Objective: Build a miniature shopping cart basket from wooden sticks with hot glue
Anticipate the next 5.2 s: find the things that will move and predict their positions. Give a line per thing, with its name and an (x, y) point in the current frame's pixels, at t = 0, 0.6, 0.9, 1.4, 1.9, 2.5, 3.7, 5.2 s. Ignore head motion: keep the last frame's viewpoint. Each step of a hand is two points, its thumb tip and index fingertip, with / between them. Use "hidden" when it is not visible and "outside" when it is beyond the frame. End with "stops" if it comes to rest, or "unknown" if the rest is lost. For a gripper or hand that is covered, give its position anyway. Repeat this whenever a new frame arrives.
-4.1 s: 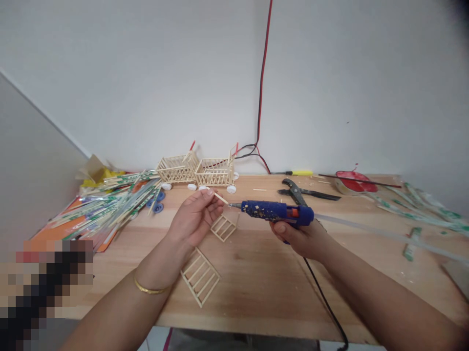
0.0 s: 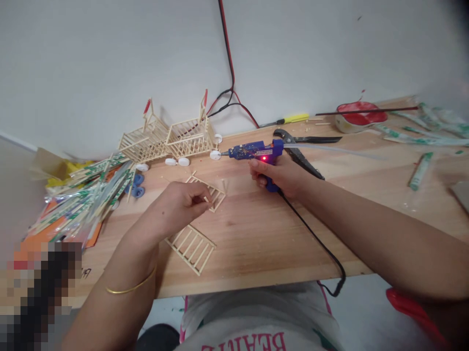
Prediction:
blue hot glue gun: (259, 151) (258, 151) (257, 151) (258, 150) (262, 152) (261, 154) (249, 173) (243, 159)
right hand: (249, 162)/(256, 172) (249, 163)/(256, 173) (248, 164)/(255, 173) (248, 164)/(253, 171) (248, 166)/(246, 151) (248, 168)/(248, 159) (254, 178)/(253, 170) (227, 195)/(227, 193)

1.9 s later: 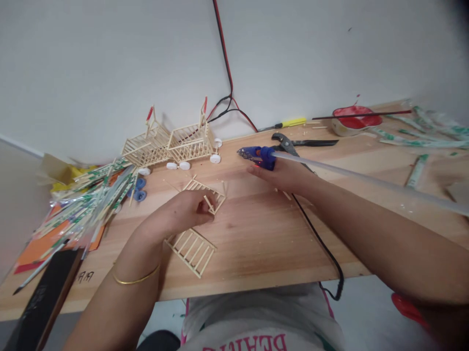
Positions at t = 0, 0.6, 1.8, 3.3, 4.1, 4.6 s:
blue hot glue gun: (260, 156) (259, 158) (248, 177) (242, 162) stops
narrow wooden ladder panel with corner posts: (207, 195) (207, 195) (207, 195) (197, 194) stops
left hand: (213, 217)/(216, 210) (213, 210)/(214, 214) (211, 212)/(214, 213) (205, 215)/(213, 213) (168, 202)/(171, 189) (168, 201)/(169, 195)
right hand: (247, 169)/(245, 155) (247, 171)/(248, 163) (253, 181)/(252, 174) (227, 198)/(227, 196) (229, 199)/(221, 185) (230, 190)/(216, 170)

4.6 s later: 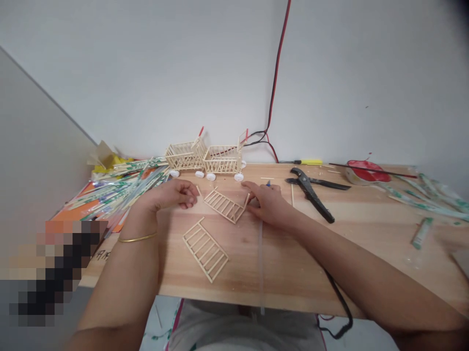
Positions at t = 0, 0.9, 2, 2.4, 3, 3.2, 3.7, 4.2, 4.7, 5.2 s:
short wooden stick: (235, 216) (241, 217) (244, 215) stops
wide tapered wooden ladder panel: (206, 251) (206, 251) (206, 251) (206, 251) (206, 251) (206, 251) (206, 251) (206, 251) (207, 250) (201, 259)
left hand: (197, 202)/(197, 198) (212, 200)/(213, 196) (210, 200)/(210, 200) (210, 201)/(210, 200) (212, 201)/(210, 200) (210, 201)/(210, 200) (211, 202)/(210, 199) (210, 201)/(209, 201) (205, 204)/(209, 198) (200, 198)/(202, 195)
right hand: (251, 206)/(241, 186) (253, 206)/(241, 187) (259, 203)/(257, 196) (248, 219)/(240, 213) (248, 217)/(243, 220) (248, 218)/(242, 221) (252, 217)/(245, 214) (260, 220)/(256, 216) (215, 282)/(221, 253) (214, 285)/(207, 257)

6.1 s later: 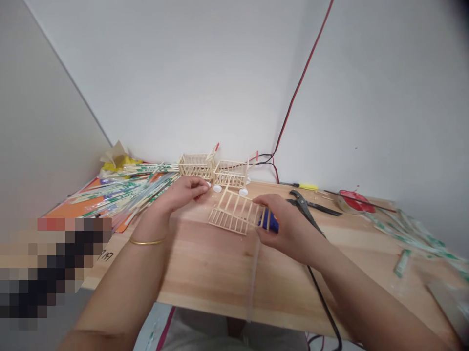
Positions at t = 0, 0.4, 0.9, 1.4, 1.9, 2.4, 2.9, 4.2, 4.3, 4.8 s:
wide tapered wooden ladder panel: (240, 209) (231, 207) (231, 209) (231, 209) (231, 209) (232, 207) stops
left hand: (210, 189)/(209, 192) (209, 194)/(208, 196) (213, 198)/(212, 197) (213, 197)/(212, 199) (213, 195)/(212, 198) (215, 195)/(213, 196) (216, 196)/(215, 197) (206, 215)/(219, 202) (205, 214)/(219, 202) (208, 215)/(222, 199)
right hand: (263, 227)/(253, 204) (246, 221)/(238, 201) (244, 222)/(236, 202) (244, 222)/(237, 201) (244, 221)/(237, 200) (246, 221)/(241, 190) stops

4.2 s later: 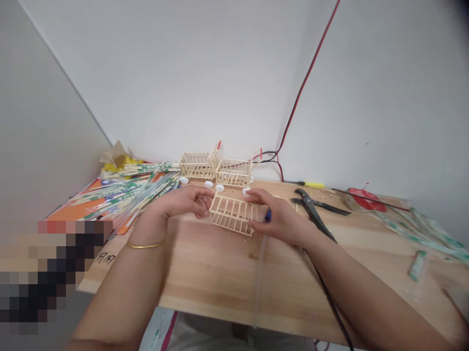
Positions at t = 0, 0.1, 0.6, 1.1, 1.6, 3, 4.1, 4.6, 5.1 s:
wide tapered wooden ladder panel: (235, 209) (235, 209) (237, 207) (254, 184) (230, 274) (229, 268) (229, 268) (229, 269) (236, 214)
left hand: (209, 216)/(221, 203) (208, 216)/(221, 203) (211, 217)/(225, 199) (211, 220)/(224, 199) (212, 224)/(225, 205) (214, 216)/(215, 217) (213, 218)/(216, 214) (209, 225)/(218, 218) (210, 222)/(213, 223)
right hand: (252, 222)/(246, 192) (252, 223)/(246, 191) (252, 223)/(246, 191) (267, 202)/(269, 177) (258, 288)/(238, 260) (256, 230)/(256, 231) (256, 263)/(258, 254) (237, 284)/(229, 256) (239, 228)/(238, 208)

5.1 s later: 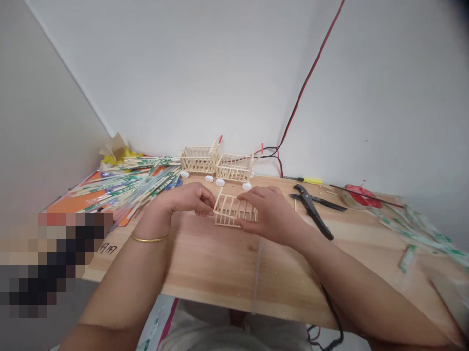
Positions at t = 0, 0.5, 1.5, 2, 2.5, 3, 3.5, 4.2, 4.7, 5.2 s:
short wooden stick: hidden hidden hidden hidden (263, 217) hidden hidden (259, 221) (246, 220) (237, 214)
narrow wooden ladder panel with corner posts: (234, 218) (234, 218) (234, 218) (234, 218) (234, 218) (234, 218) (233, 218) (236, 217) (236, 208) (228, 202)
wide tapered wooden ladder panel: (237, 208) (237, 208) (239, 205) (241, 205) (237, 210) (239, 211) (236, 203) (253, 267) (240, 275) (280, 266)
left hand: (211, 215)/(214, 216) (213, 214)/(217, 214) (224, 205)/(214, 215) (224, 206)/(215, 211) (223, 205)/(215, 211) (225, 203)/(215, 211) (222, 207)/(216, 210) (215, 220)/(223, 203) (220, 201)/(216, 197) (220, 188)/(215, 192)
right hand: (239, 220)/(238, 202) (240, 220)/(237, 202) (241, 216)/(237, 198) (250, 222)/(241, 190) (259, 221)/(252, 186) (245, 228)/(241, 196) (239, 220)/(233, 193) (266, 295)/(245, 251) (252, 297)/(230, 261) (297, 292)/(267, 246)

